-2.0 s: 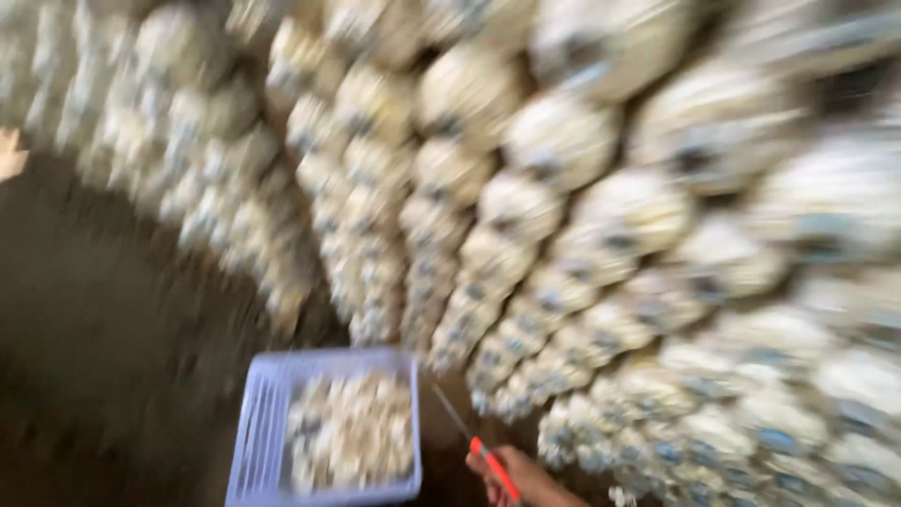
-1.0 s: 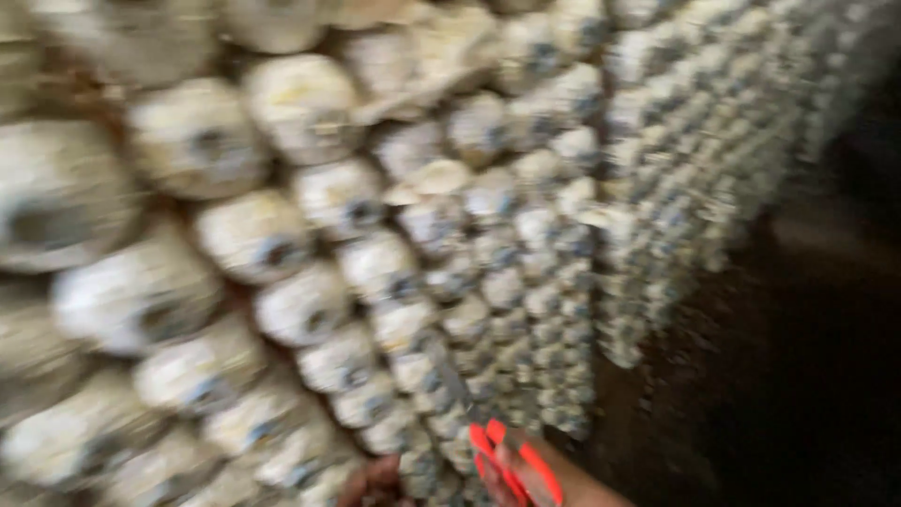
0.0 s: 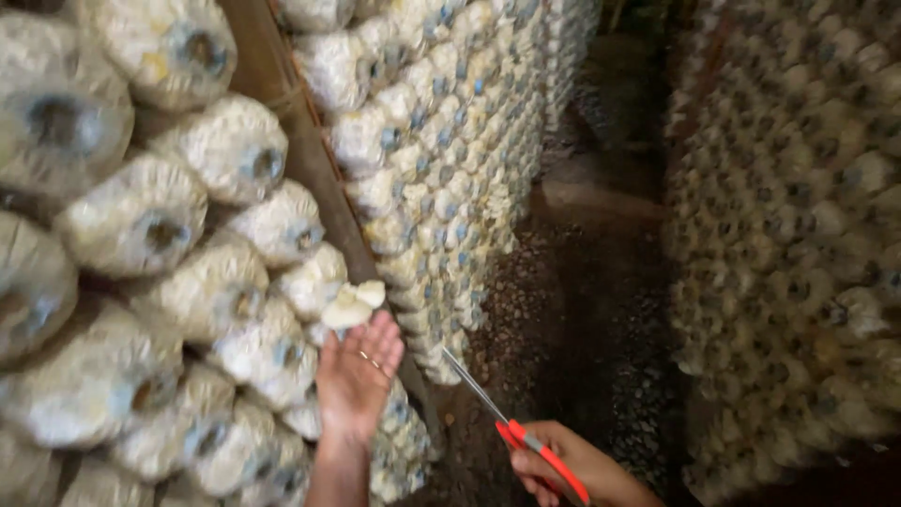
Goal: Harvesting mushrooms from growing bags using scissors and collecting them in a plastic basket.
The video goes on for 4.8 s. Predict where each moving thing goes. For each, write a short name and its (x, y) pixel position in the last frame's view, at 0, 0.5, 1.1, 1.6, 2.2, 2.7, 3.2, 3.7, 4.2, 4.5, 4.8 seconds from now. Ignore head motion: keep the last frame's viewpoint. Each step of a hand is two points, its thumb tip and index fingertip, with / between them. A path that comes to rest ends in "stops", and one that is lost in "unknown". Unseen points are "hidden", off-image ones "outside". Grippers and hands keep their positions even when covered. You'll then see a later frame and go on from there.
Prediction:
red-handled scissors: (512, 430) (553, 355) (606, 233) (545, 224) (552, 200) (541, 210) (535, 212) (535, 206) (531, 205) (532, 205) (543, 225)
left hand: (327, 331)/(362, 329) (443, 328)/(462, 327) (519, 288)/(521, 295) (502, 239)/(497, 242) (506, 242)/(492, 237) (499, 223)/(494, 241) (497, 226)/(494, 236) (492, 231)/(491, 240) (495, 225)/(492, 237) (496, 224)/(494, 231) (495, 247)/(499, 246)
right hand: (508, 452)/(521, 467) (549, 369)/(565, 381) (603, 240)/(623, 250) (536, 228)/(553, 231) (549, 204)/(560, 208) (545, 212)/(552, 214) (541, 216)/(552, 212) (542, 211)/(553, 209) (533, 209)/(545, 213) (535, 209)/(545, 213) (545, 233)/(557, 225)

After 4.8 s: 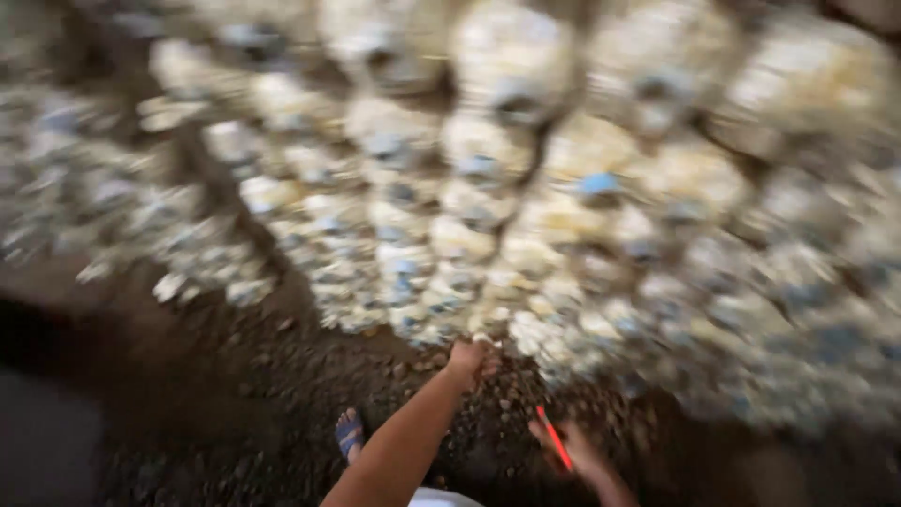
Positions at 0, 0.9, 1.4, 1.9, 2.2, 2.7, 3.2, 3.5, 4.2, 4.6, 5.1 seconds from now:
red-handled scissors: (546, 422) (245, 378) (86, 368) outside outside outside outside outside (44, 252) (91, 273) (72, 258)
small white mushroom: (484, 341) (172, 400) (65, 440) outside outside hidden hidden hidden hidden hidden hidden
two-capped oyster mushroom cluster: (169, 113) (169, 113) (169, 113) (169, 113) (169, 113) (169, 113) (169, 113) (169, 113) (94, 158) (95, 172) outside
left hand: (488, 343)/(492, 350) (178, 402)/(180, 392) (64, 437)/(73, 430) outside outside outside outside/(18, 259) outside/(25, 184) (2, 120)/(58, 125) (28, 129)/(57, 131) outside
right hand: (531, 425)/(551, 448) (237, 396)/(264, 401) (84, 384)/(118, 373) outside outside outside outside outside outside/(49, 285) (41, 287)/(85, 303) (9, 279)/(85, 271)

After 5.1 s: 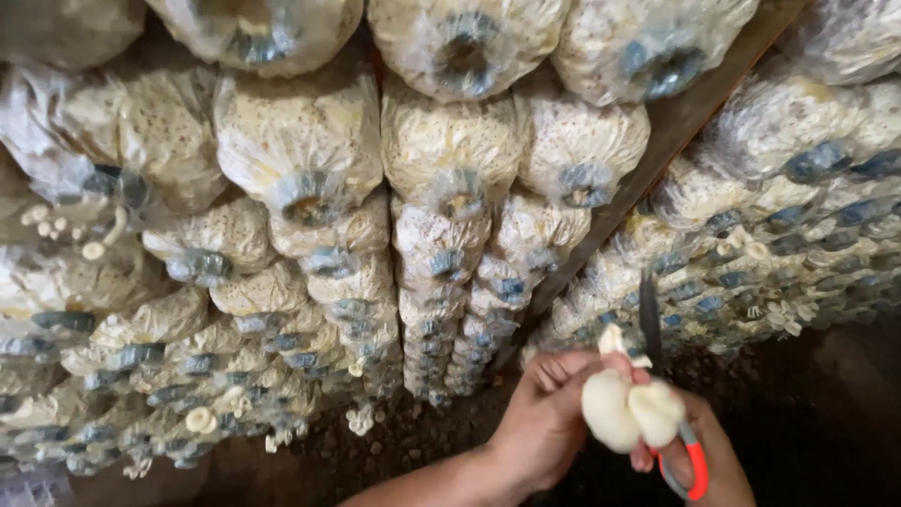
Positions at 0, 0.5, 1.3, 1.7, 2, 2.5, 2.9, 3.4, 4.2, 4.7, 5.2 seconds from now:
red-handled scissors: (662, 387) (541, 439) outside outside outside outside outside outside outside outside outside
two-capped oyster mushroom cluster: (629, 406) (440, 375) outside outside outside outside outside outside hidden hidden hidden
left hand: (614, 374)/(642, 389) (423, 381)/(425, 373) outside outside outside outside outside outside outside outside outside
right hand: (653, 429)/(619, 399) (541, 470)/(538, 450) outside outside outside outside outside outside outside outside outside

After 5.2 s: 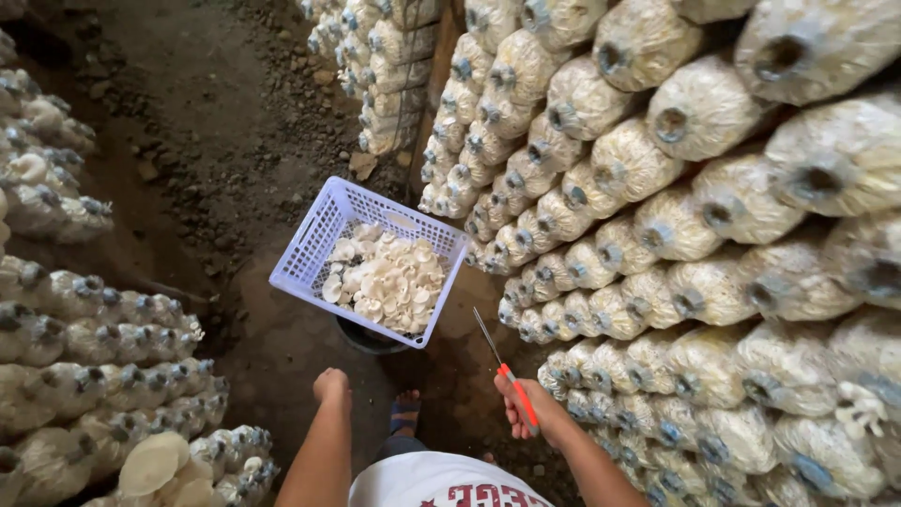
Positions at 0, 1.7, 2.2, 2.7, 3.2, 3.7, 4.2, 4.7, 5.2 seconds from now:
red-handled scissors: (505, 373) hidden hidden outside outside outside (567, 483) (524, 398) (480, 355)
ruffled oyster mushroom cluster: hidden outside outside outside outside outside (541, 350) (497, 310) (452, 294)

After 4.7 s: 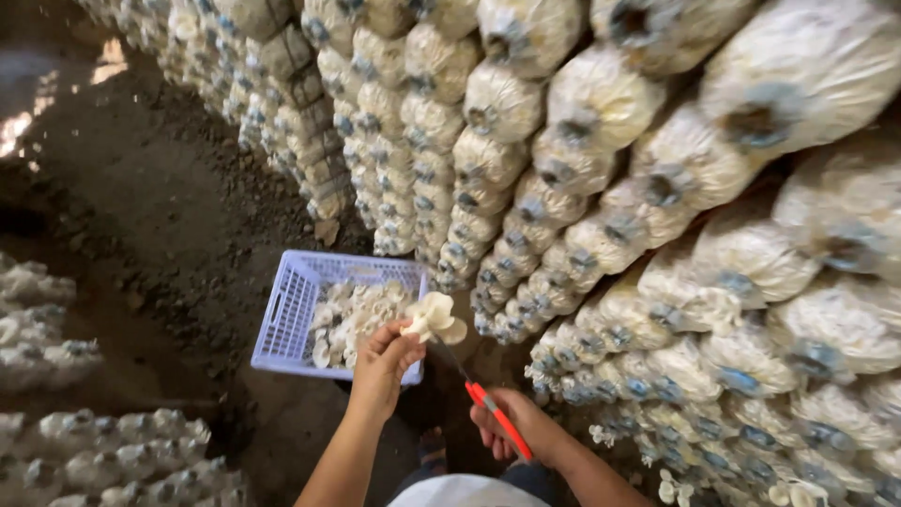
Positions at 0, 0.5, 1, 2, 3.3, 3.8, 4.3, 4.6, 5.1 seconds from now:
red-handled scissors: (476, 392) (433, 365) (408, 355) (396, 353) (395, 353) (404, 340) (451, 381) (457, 379) (504, 365)
ruffled oyster mushroom cluster: (434, 320) (396, 318) (345, 322) (342, 329) (355, 320) (341, 310) hidden hidden hidden
left hand: (413, 336)/(410, 326) (387, 334)/(382, 331) (358, 333)/(352, 324) (342, 340)/(348, 330) (357, 332)/(350, 326) (349, 315)/(343, 308) (345, 453)/(344, 455) (340, 413)/(334, 426) (379, 403)/(382, 408)
right hand: (468, 408)/(480, 422) (423, 390)/(463, 384) (402, 371)/(419, 372) (385, 368)/(415, 373) (382, 363)/(408, 376) (391, 351)/(413, 363) (440, 390)/(466, 410) (446, 388)/(470, 412) (501, 375)/(507, 404)

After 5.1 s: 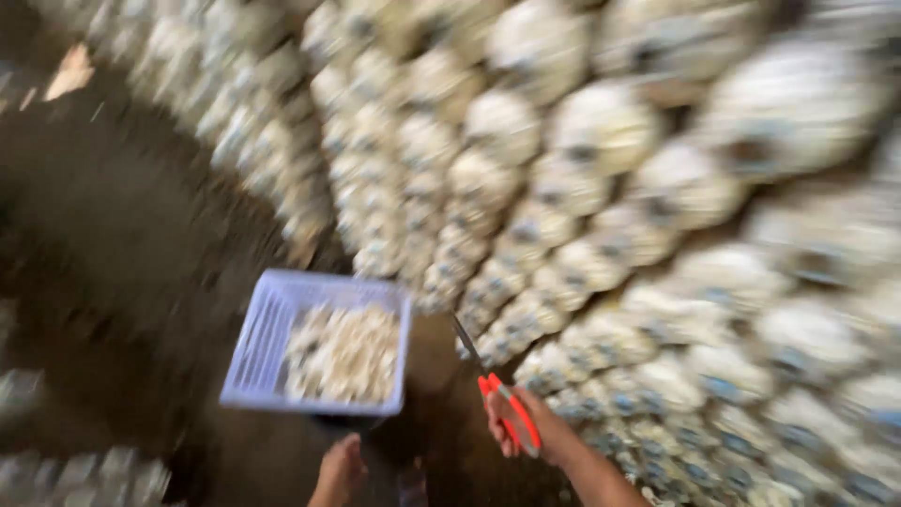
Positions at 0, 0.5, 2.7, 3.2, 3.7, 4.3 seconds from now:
red-handled scissors: (491, 384) (770, 451) outside outside outside (605, 504)
large oyster mushroom cluster: hidden hidden hidden outside (790, 506) (514, 405)
left hand: (357, 432)/(360, 437) (628, 373)/(634, 349) unknown
right hand: (488, 395)/(494, 424) (791, 495)/(749, 458) outside unknown

